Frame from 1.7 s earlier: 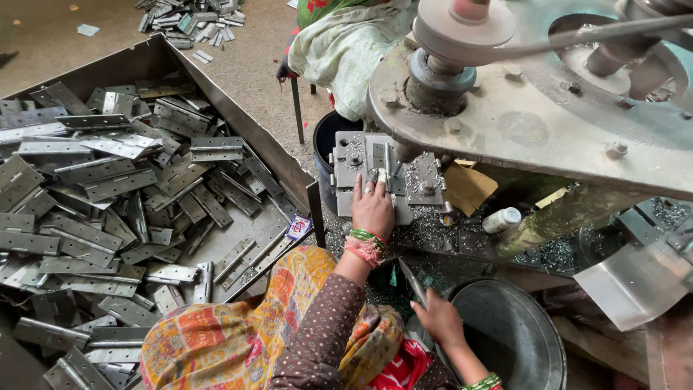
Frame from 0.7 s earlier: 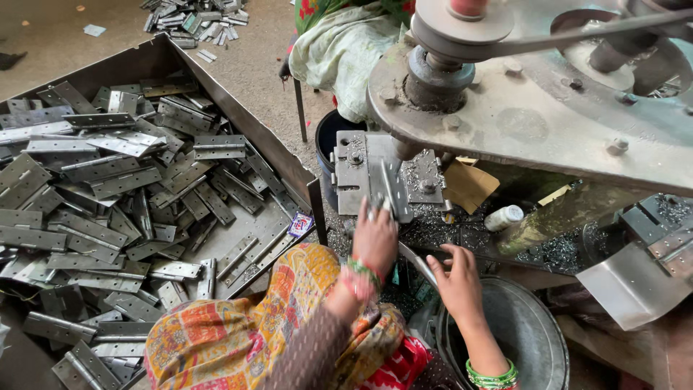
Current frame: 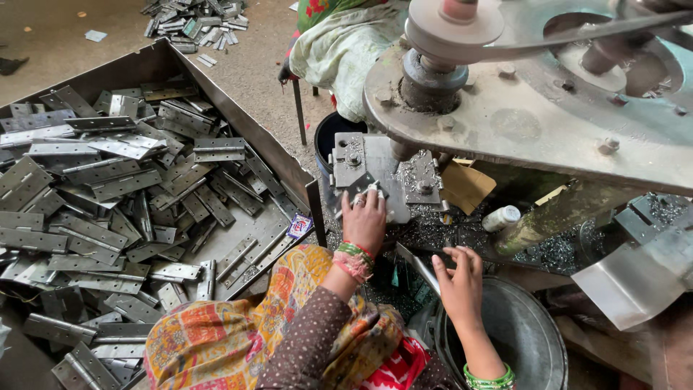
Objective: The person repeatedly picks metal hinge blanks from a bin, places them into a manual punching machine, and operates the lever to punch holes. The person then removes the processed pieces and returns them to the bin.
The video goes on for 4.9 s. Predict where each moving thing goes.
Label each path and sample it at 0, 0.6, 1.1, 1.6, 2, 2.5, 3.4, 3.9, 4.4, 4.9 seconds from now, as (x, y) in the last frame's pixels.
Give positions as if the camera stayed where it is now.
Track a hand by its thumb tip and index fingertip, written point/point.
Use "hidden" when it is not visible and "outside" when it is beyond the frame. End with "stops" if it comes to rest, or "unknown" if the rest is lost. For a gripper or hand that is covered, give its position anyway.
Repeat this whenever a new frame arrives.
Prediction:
steel butt hinge: (365, 193) (385, 189) (386, 189) (385, 181) (386, 166) (385, 169) (380, 151) stops
steel butt hinge: hidden hidden hidden hidden hidden hidden hidden (231, 182) (240, 189) (336, 182)
bent metal machine lever: (422, 269) (418, 266) (418, 272) (415, 282) (417, 284) (417, 274) (417, 278) (428, 267) (425, 261) (413, 259)
left hand: (388, 210)/(378, 199) (399, 213)/(382, 199) (386, 221)/(382, 209) (385, 216)/(380, 211) (386, 202)/(382, 195) (385, 211)/(382, 205) (378, 203)/(374, 198) (267, 186)/(244, 184) (246, 200)/(227, 191) (333, 223)/(334, 199)
right hand: (436, 260)/(446, 251) (428, 268)/(439, 259) (416, 292)/(434, 287) (411, 301)/(429, 294) (415, 295)/(428, 301) (415, 294)/(432, 291) (411, 295)/(427, 291) (437, 260)/(445, 250) (437, 260)/(445, 253) (424, 261)/(430, 254)

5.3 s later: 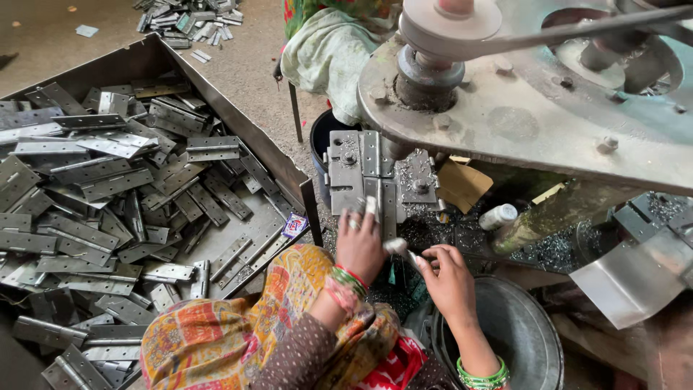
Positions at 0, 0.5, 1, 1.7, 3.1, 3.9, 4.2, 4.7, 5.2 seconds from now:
steel butt hinge: (378, 204) (381, 189) (382, 182) (380, 167) (379, 150) (372, 189) (368, 186) (382, 190) (382, 186)
bent metal machine lever: (415, 261) (412, 280) (417, 266) (413, 283) (416, 267) (419, 267) (421, 267) (409, 266) (415, 265)
left hand: (393, 237)/(372, 213) (386, 219)/(377, 203) (380, 209)/(377, 197) (383, 196)/(379, 187) (381, 179)/(377, 182) (380, 204)/(380, 200) (361, 205)/(349, 181) (390, 219)/(378, 203) (380, 216)/(376, 200)
right hand: (420, 259)/(427, 255) (407, 295)/(425, 281) (413, 290)/(433, 281) (410, 299)/(425, 295) (415, 280)/(429, 281) (436, 257)/(444, 250) (435, 258)/(444, 251) (415, 275)/(432, 263) (414, 291)/(431, 283)

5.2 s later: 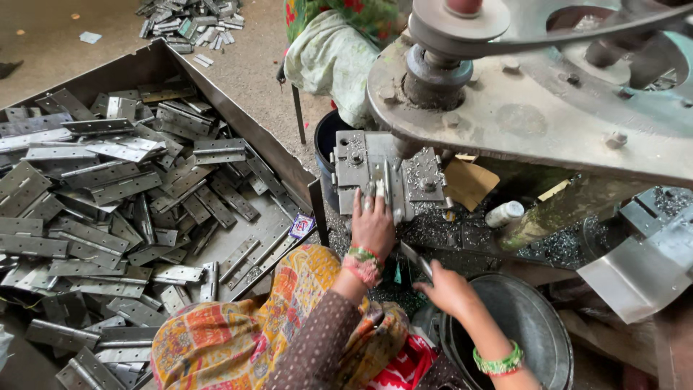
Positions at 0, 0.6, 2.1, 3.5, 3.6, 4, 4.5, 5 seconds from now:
steel butt hinge: (387, 184) (389, 169) (386, 149) stops
steel butt hinge: hidden hidden hidden (273, 222) (310, 211) (378, 192) (391, 188) (391, 190)
bent metal machine lever: (419, 263) (421, 262) (436, 258) (429, 258) (422, 256) (423, 260) (421, 265) (421, 274)
left hand: (384, 214)/(381, 198) (388, 199)/(385, 188) (211, 248)/(190, 241) (264, 207)/(247, 186) (298, 197)/(284, 173) (378, 200)/(364, 177) (402, 218)/(387, 194) (391, 221)/(384, 212)
right hand: (418, 289)/(435, 280) (420, 287)/(438, 280) (446, 260)/(455, 250) (436, 267)/(445, 254) (433, 266)/(442, 253) (427, 266)/(438, 254) (422, 278)/(433, 263) (420, 295)/(435, 286)

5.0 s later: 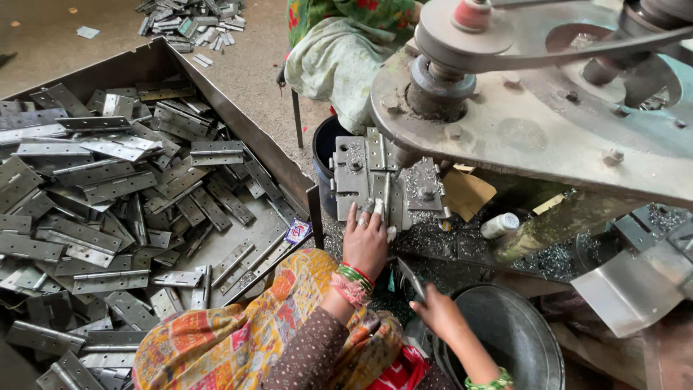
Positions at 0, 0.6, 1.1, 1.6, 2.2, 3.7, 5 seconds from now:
steel butt hinge: (387, 197) (386, 188) (389, 168) (384, 159) (383, 159) (385, 208) (387, 185)
left hand: (386, 228)/(380, 219) (385, 219)/(381, 213) (385, 204)/(383, 204) (384, 189)/(381, 190) (388, 195)/(380, 185) (396, 238)/(379, 210) (385, 213)/(381, 206)
right hand: (412, 303)/(428, 294) (411, 306)/(431, 298) (412, 305)/(428, 292) (411, 303)/(425, 298) (410, 290)/(432, 285) (408, 289)/(429, 284) (410, 300)/(429, 284)

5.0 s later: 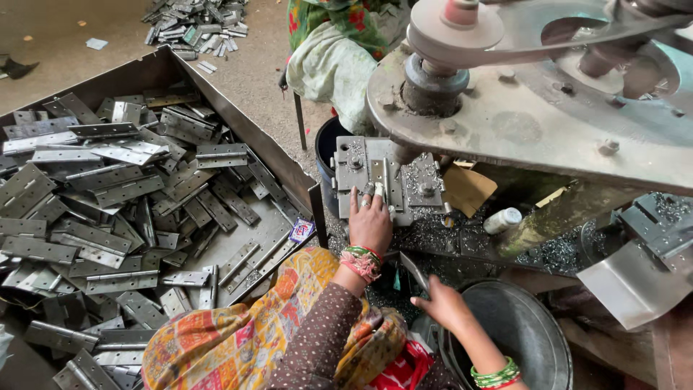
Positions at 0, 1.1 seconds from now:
steel butt hinge: (386, 183) (382, 155)
left hand: (385, 211)/(381, 203) (378, 197)/(377, 193)

